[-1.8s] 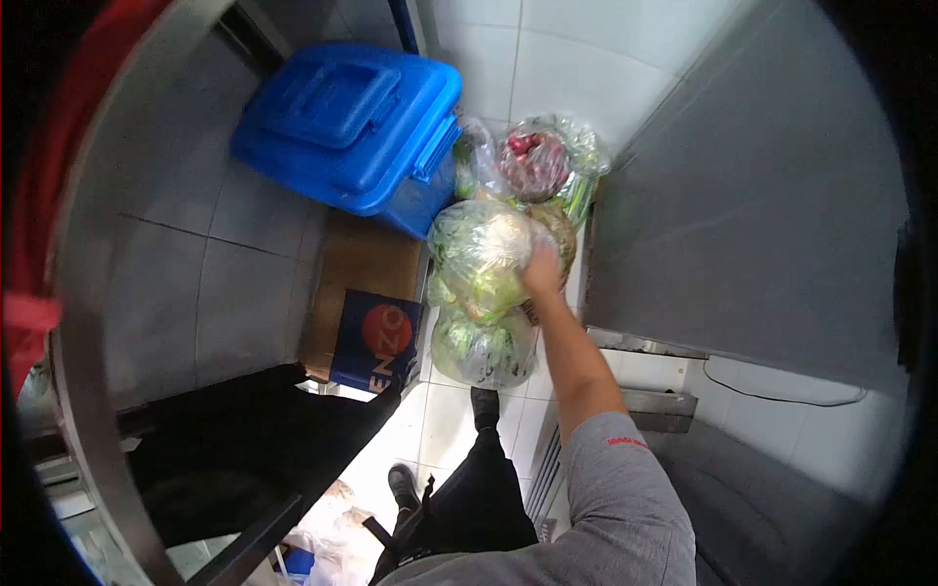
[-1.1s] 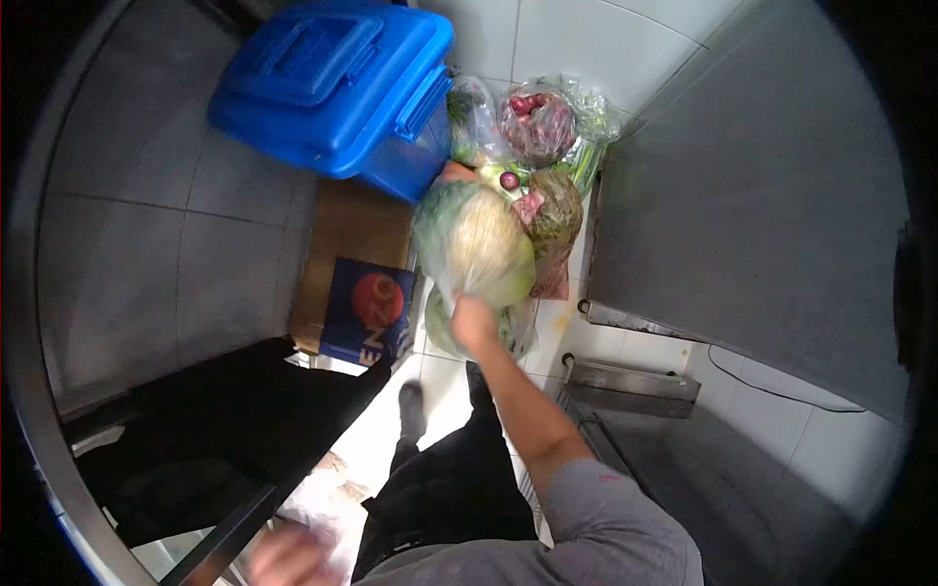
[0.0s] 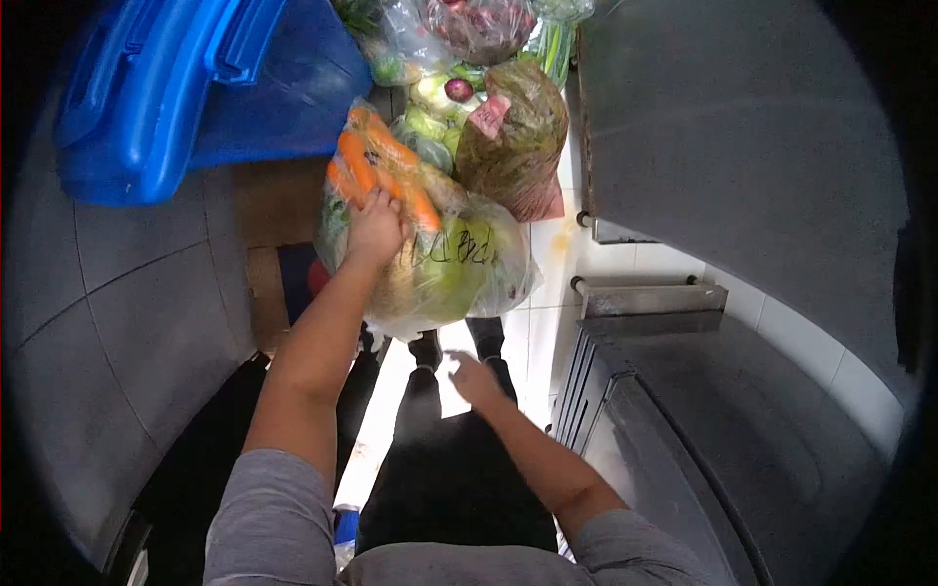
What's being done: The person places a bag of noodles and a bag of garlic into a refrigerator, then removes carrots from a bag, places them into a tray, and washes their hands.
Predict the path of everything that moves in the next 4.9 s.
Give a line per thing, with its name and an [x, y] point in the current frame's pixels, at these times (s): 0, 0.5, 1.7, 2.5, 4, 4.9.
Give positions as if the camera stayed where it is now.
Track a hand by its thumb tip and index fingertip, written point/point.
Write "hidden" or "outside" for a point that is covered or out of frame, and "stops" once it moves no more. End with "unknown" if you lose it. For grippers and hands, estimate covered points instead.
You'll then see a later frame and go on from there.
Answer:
large clear plastic bag of vegetables: [407, 234] [407, 225] [412, 240] [391, 238] [412, 213] [412, 213]
bag of pale noodles: [390, 281] [360, 257] [354, 255] [360, 277] [360, 277] [298, 322]
yellow bag of green vegetables: [454, 267] [463, 253] [438, 268] [406, 275] [414, 287] [372, 322]
left hand: [408, 215]/[397, 200] [440, 195]/[421, 184] [384, 270]/[391, 265] [313, 317]/[311, 311] [359, 320]/[349, 309] [319, 342]/[311, 345]
right hand: [448, 368]/[446, 348] [454, 308]/[460, 261] [524, 348]/[521, 346] [424, 307]/[439, 260] [406, 257]/[441, 234] [353, 378]/[353, 334]

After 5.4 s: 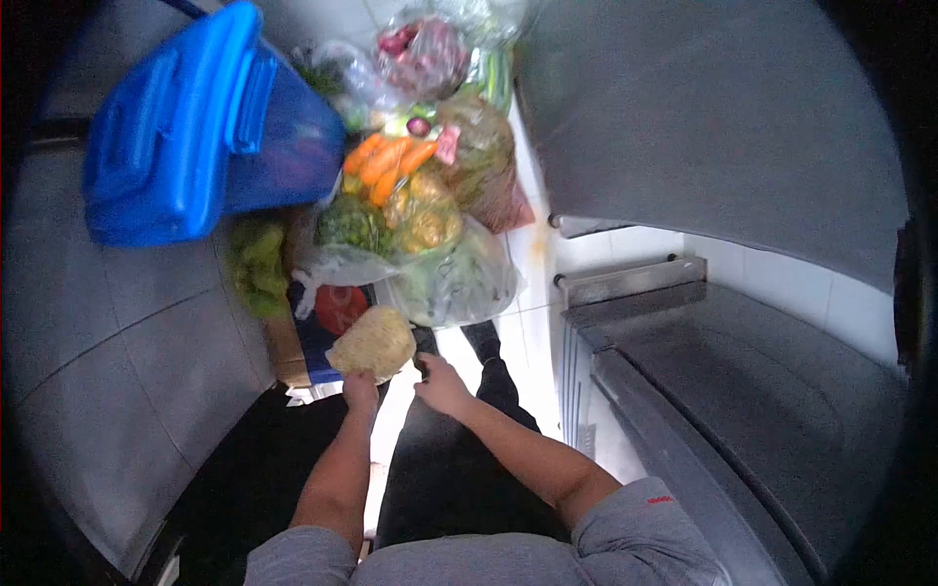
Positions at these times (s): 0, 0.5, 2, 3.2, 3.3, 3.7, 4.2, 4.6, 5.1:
bag of pale noodles: [374, 343] [554, 478] outside outside outside outside [627, 574] hidden hidden
left hand: [369, 366]/[367, 370] [531, 499]/[520, 502] unknown
right hand: [411, 386]/[422, 354] [579, 495]/[565, 477] outside outside outside outside [623, 579]/[625, 579] [652, 559]/[656, 553] [647, 550]/[651, 544]

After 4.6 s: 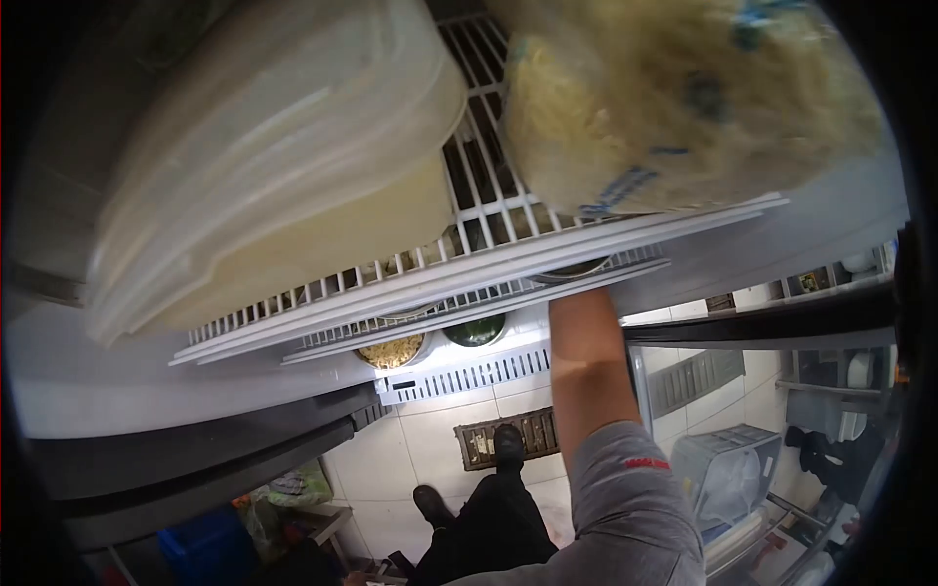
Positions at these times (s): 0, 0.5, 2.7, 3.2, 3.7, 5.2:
left hand: [381, 578]/[380, 575] [393, 568]/[387, 562] [498, 249]/[498, 227] [422, 486]/[426, 466] [403, 507]/[403, 487] outside
right hand: [583, 217]/[579, 204] [583, 225]/[574, 216] [555, 179]/[577, 160] [558, 175]/[564, 162] [569, 186]/[578, 177] outside

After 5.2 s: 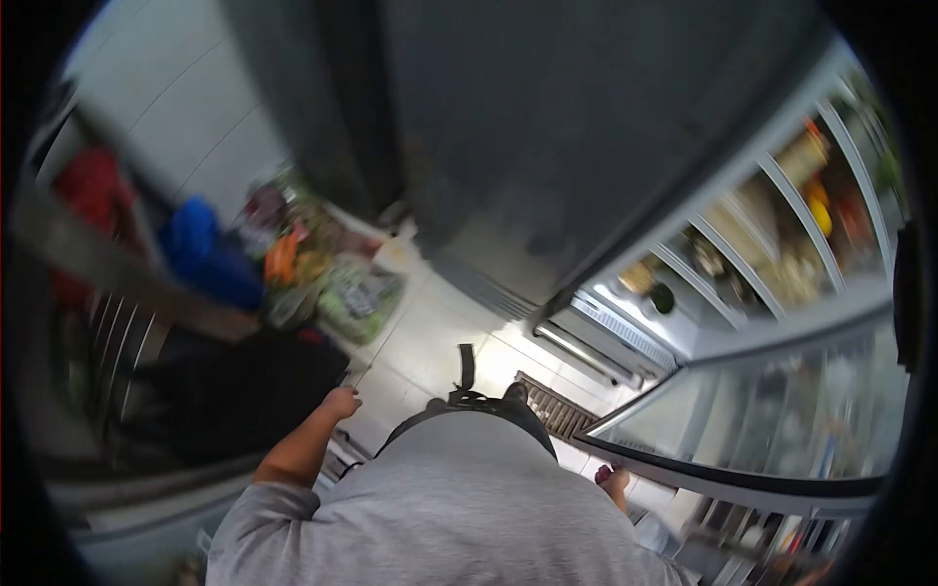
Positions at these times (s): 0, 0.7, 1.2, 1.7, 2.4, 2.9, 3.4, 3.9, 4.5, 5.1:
large clear plastic bag of vegetables: [298, 281] [298, 281] [298, 281] [308, 306] [305, 293] stops
bag of carrots: [281, 258] [281, 258] [281, 258] [281, 258] [282, 265] [279, 250] [345, 250] [418, 421] outside outside
left hand: [363, 399]/[357, 391] [354, 368]/[348, 367] [311, 286]/[304, 286] [319, 331]/[318, 332] [289, 252]/[286, 251] [273, 248]/[271, 247] [339, 241]/[334, 234] [411, 402]/[401, 403] outside outside
right hand: [621, 459]/[617, 459] [567, 304]/[590, 290] [389, 191]/[386, 186] [396, 182]/[390, 182] [399, 183]/[394, 185] [381, 194]/[379, 193] [368, 214]/[370, 219] [351, 279]/[353, 280] [396, 407]/[399, 407] [417, 451]/[412, 450]

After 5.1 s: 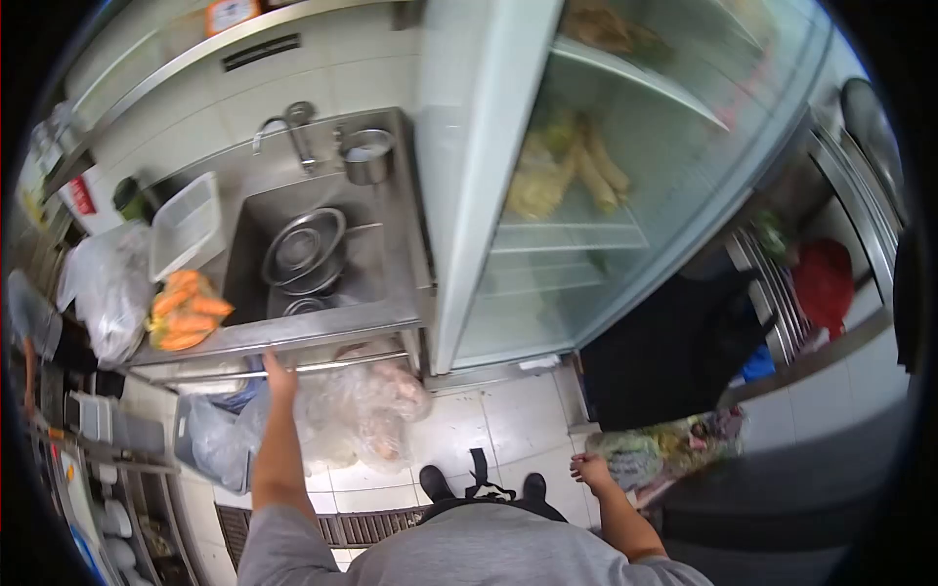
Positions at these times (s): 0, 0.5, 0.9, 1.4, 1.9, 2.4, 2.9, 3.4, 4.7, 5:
foggy white-framed glass refrigerator door: [601, 176] [601, 176] [593, 165] [695, 195] [470, 419] [357, 505] [219, 371] [240, 330] [276, 247] [291, 218]
bag of peeled garlic: [539, 176] [539, 176] [539, 176] [539, 176] [539, 176] [539, 176] [539, 176] [539, 176] [528, 17] [523, 13]
left hand: [298, 360]/[270, 342] [384, 486]/[377, 480] [535, 467]/[524, 456] [777, 440]/[773, 413] unknown
right hand: [572, 460]/[572, 455] [724, 257]/[717, 249] [721, 226]/[697, 221] [758, 403]/[759, 390] [749, 360]/[747, 348] [742, 353]/[741, 348] [700, 334]/[696, 330] [597, 237]/[597, 219] outside [620, 12]/[620, 2]

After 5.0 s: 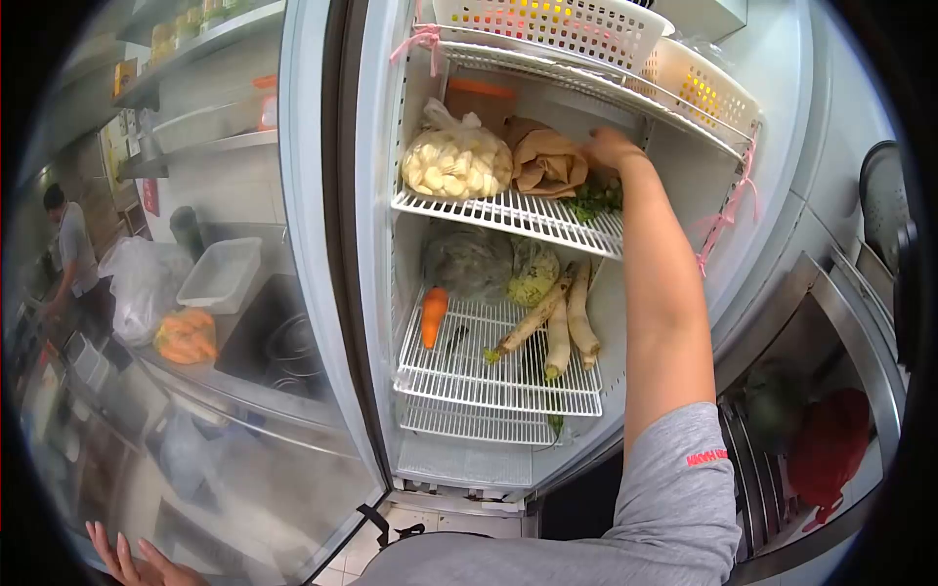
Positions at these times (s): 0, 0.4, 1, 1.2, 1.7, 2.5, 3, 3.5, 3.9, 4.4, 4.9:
foggy white-framed glass refrigerator door: [198, 322] [228, 300] [247, 290] [242, 292] [249, 286] [245, 296] [241, 336] [240, 351] [176, 417] [156, 437] [159, 416]
paper-wrapped greens: [601, 164] [622, 168] [657, 188] [657, 188] hidden hidden hidden hidden hidden hidden hidden
paper-wrapped bunch of parsley: [589, 198] [589, 198] [585, 197] [590, 190] [643, 190] [658, 181] stops
brown paper bundle: [545, 160] [545, 160] [545, 160] [545, 160] [545, 160] [578, 157] [582, 168] stops
long white radish with brown marks: [532, 318] [532, 318] [532, 318] [532, 318] [532, 318] [532, 318] [538, 312] [571, 312] stops
left hand: [136, 536]/[113, 529] [145, 506]/[128, 512] [147, 492]/[130, 494] [147, 489]/[130, 489] [145, 476]/[125, 477] [151, 451]/[101, 466] [156, 501]/[135, 488] [182, 521]/[150, 504] [189, 549]/[152, 525] outside [153, 576]/[150, 564]
right hand: [583, 147]/[593, 135] [613, 147]/[625, 153] [566, 165]/[578, 165] [583, 143]/[584, 145] [657, 140]/[657, 142] [577, 177]/[581, 170] [506, 342]/[499, 338] [569, 340]/[560, 328] [536, 360]/[515, 328] [286, 566]/[272, 518] [262, 554]/[267, 514]

